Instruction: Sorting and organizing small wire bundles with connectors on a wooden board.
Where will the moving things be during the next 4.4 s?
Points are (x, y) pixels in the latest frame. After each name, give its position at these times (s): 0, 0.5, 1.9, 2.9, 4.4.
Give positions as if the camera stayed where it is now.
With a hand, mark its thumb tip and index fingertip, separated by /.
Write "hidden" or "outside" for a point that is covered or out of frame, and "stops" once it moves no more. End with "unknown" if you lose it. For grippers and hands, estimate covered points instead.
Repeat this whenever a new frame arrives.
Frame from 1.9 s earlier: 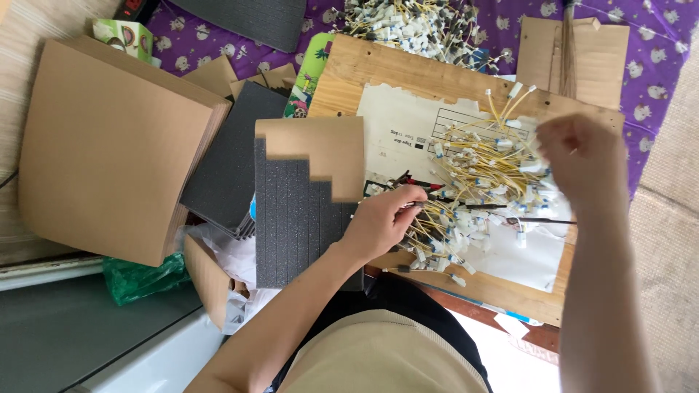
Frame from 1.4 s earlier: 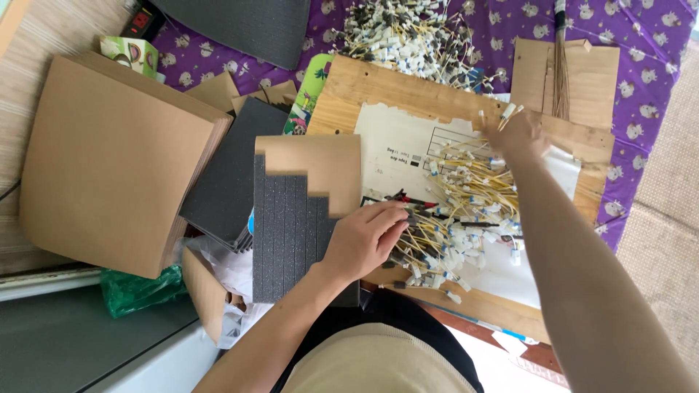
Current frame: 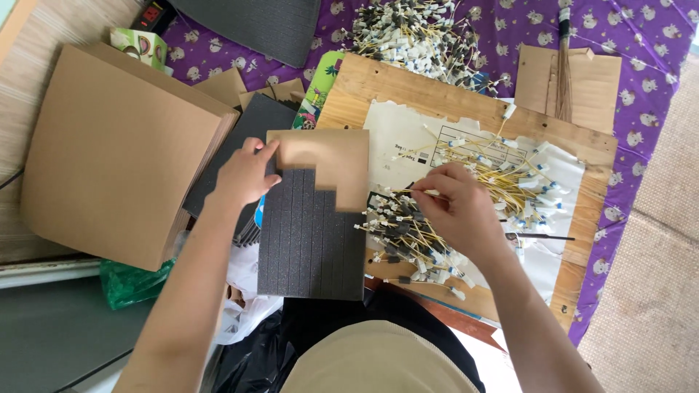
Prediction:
small grey foam piece: hidden hidden (266, 168) (266, 173) (417, 202)
left hand: (277, 179)/(276, 145) (278, 182)/(254, 170) (263, 178)/(265, 167) (266, 180)/(254, 174) (428, 196)/(395, 192)
right hand: (417, 195)/(416, 190) (422, 205)/(422, 205) (427, 204)/(422, 203) (427, 206)/(423, 204) (436, 207)/(433, 198)

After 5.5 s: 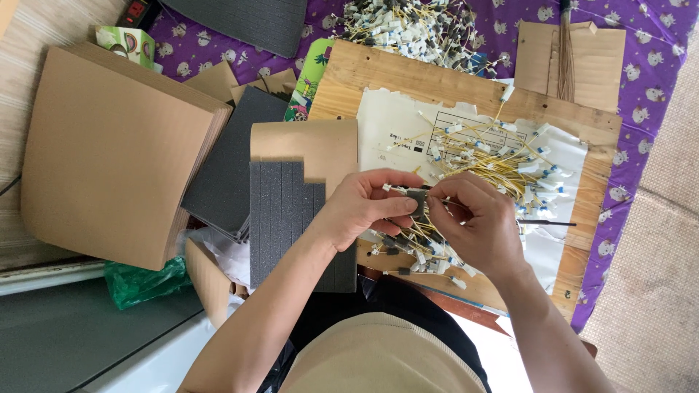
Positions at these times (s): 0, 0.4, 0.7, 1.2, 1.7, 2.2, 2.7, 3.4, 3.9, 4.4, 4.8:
yellow wire with white connectors: (427, 193) (432, 199) (439, 202) (438, 205) hidden hidden hidden hidden hidden hidden hidden
small grey foam piece: (415, 201) (424, 189) (428, 200) hidden hidden hidden hidden hidden hidden hidden hidden
yellow wire with white connectors: hidden hidden hidden hidden hidden (441, 164) (426, 184) (437, 192) stops
small grey foam piece: hidden hidden hidden hidden hidden (315, 194) (345, 189) (419, 206) (421, 199) (429, 173) (428, 175)
yellow wire with white connectors: hidden hidden hidden hidden hidden hidden hidden (443, 174) (445, 175) (447, 165) (431, 161)
left hand: (415, 208)/(419, 183) (390, 165)/(413, 162) (424, 222)/(428, 170) (416, 216)/(420, 206) (332, 189)/(338, 178) (314, 212)/(314, 197) (343, 201)/(330, 199) (425, 199)/(416, 201) (430, 202)/(410, 220) (428, 180)/(433, 193) (427, 182)/(432, 182)
right hand: (431, 198)/(431, 199) (435, 198)/(431, 200) (441, 204)/(440, 209) (458, 149)/(453, 155) (423, 126)/(428, 127) (435, 159)/(434, 162) (423, 189)/(427, 186) (440, 182)/(440, 188) (437, 198)/(438, 192) (446, 176)/(448, 187) (441, 181)/(443, 191)

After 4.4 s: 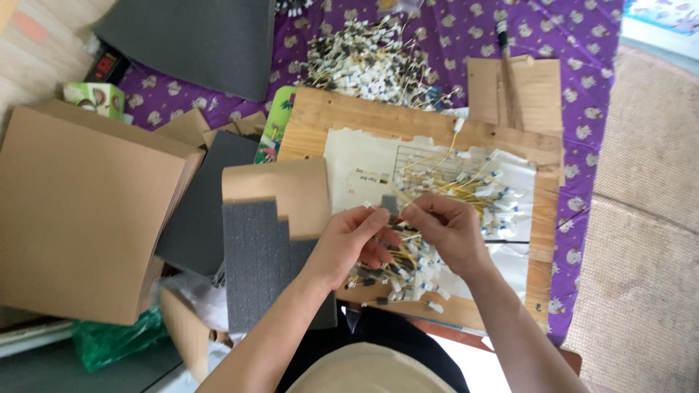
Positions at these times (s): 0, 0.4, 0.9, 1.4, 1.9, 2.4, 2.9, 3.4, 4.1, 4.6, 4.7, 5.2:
yellow wire with white connectors: (402, 217) (399, 221) (412, 227) (403, 223) (395, 220) (385, 225) (387, 234) (407, 230) hidden hidden hidden hidden
small grey foam piece: (389, 205) (388, 207) (402, 227) (388, 225) (381, 219) (372, 220) (375, 233) hidden hidden hidden hidden hidden
yellow wire with white connectors: (404, 196) (390, 194) (408, 184) (404, 178) (398, 193) (387, 198) (389, 201) (457, 173) (415, 196) (401, 205) (396, 206) (394, 217)
left hand: (388, 212)/(395, 224) (386, 215)/(393, 214) (396, 241)/(401, 222) (399, 243)/(396, 212) (384, 226)/(385, 211) (351, 197)/(374, 197) (380, 240)/(382, 214) (380, 235)/(395, 232) (314, 277)/(309, 258) (334, 265)/(330, 248) (333, 268)/(328, 253) (331, 262)/(331, 249)
right hand: (404, 207)/(408, 217) (400, 212)/(403, 221) (410, 194)/(403, 198) (407, 194)/(396, 199) (398, 220)/(397, 216) (393, 219)/(390, 223) (393, 222)/(390, 228) (442, 200)/(433, 186) (416, 198)/(406, 197) (404, 208)/(395, 204) (397, 212)/(391, 208) (399, 223)/(391, 218)

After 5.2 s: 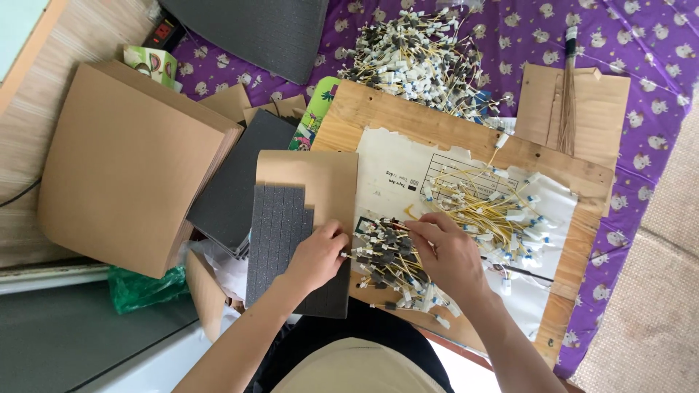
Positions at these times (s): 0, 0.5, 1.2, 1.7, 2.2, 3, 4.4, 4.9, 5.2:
yellow wire with white connectors: (410, 227) (412, 226) (416, 228) (419, 231) (419, 234) (418, 234) (445, 250) (439, 248) (425, 241)
small grey foam piece: hidden (338, 243) (402, 239) (423, 249) (404, 239) (407, 236) (430, 246) hidden hidden
left hand: (342, 260)/(344, 246) (341, 252)/(335, 245) (403, 251)/(403, 238) (423, 260)/(413, 247) (411, 245)/(401, 248) (417, 232)/(402, 243) (417, 252)/(421, 191) (412, 252)/(419, 246) (394, 250)/(405, 243)
right hand: (414, 234)/(406, 228) (413, 231)/(406, 225) (416, 236)/(410, 222) (419, 241)/(409, 222) (418, 237)/(410, 225) (418, 239)/(415, 234) (444, 252)/(439, 255) (483, 209)/(472, 209) (501, 182)/(498, 183)

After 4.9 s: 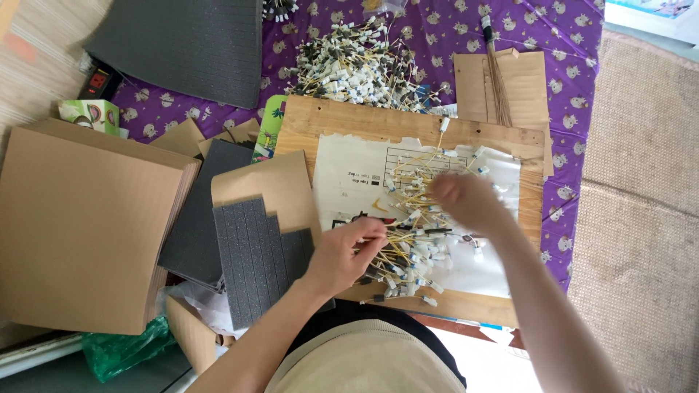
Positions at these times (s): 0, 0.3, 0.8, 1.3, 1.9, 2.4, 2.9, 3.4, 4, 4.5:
yellow wire with white connectors: hidden (453, 164) (398, 194) (383, 216) (385, 217) (386, 217) (390, 217) (387, 227) (387, 229) (388, 234)
small grey foam piece: hidden hidden hidden (308, 255) (375, 224) (378, 227) (377, 219) (373, 228) (372, 229) (380, 233)
left hand: (383, 241)/(388, 233) (368, 243)/(377, 234) (318, 279)/(320, 251) (321, 264)/(308, 255) (374, 229)/(368, 227) (377, 219)/(368, 228) (361, 224)/(377, 240) (381, 246)/(380, 214) (357, 218)/(362, 198) (383, 244)/(376, 206)
right hand: (441, 189)/(432, 191) (456, 163)/(455, 165) (402, 196)/(395, 195) (385, 220)/(382, 216) (387, 222)/(380, 212) (388, 224)/(379, 214) (389, 214)/(390, 211) (387, 227)/(388, 229) (387, 233)/(384, 236) (394, 234)/(393, 235)

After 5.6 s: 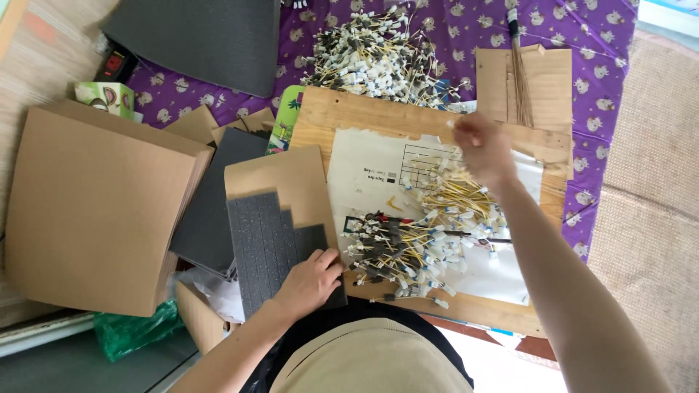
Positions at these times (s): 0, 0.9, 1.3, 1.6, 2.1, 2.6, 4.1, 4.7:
yellow wire with white connectors: (460, 142) (404, 222) (405, 221) (406, 221) (407, 225) (412, 233) (398, 228) hidden
small grey foam piece: hidden (315, 246) (389, 232) (392, 230) (395, 226) (402, 237) hidden hidden
yellow wire with white connectors: hidden hidden hidden hidden hidden hidden (440, 164) (473, 140)
left hand: (337, 284)/(336, 274) (314, 260)/(311, 252) (388, 241)/(381, 236) (396, 231)/(387, 232) (398, 231)/(389, 257) (404, 247)/(408, 225) (376, 239)/(384, 227) (324, 286)/(327, 264)
right hand: (452, 136)/(450, 126) (398, 229)/(396, 223) (405, 229)/(405, 218) (408, 228)/(406, 216) (410, 219)/(410, 219) (414, 229)/(417, 234) (431, 170)/(444, 166) (466, 140)/(456, 143)

